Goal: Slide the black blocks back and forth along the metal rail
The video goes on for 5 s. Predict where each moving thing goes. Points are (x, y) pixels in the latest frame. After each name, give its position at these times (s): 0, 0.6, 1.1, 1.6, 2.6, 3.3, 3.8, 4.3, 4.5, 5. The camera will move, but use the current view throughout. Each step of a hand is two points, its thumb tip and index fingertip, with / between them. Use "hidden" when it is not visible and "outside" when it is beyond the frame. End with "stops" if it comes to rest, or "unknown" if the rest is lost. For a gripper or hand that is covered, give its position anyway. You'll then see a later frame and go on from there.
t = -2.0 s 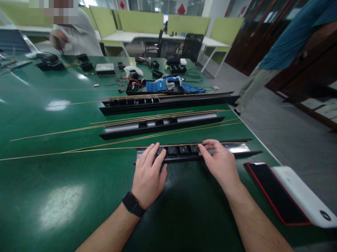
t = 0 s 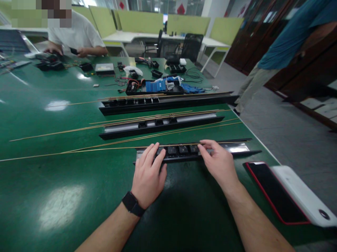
right hand: (200, 145)/(200, 142) (200, 144)/(204, 142) (200, 144)/(200, 143) (199, 144)/(204, 142) (199, 145)/(201, 141) (199, 144)/(206, 141) (199, 144)/(202, 143) stops

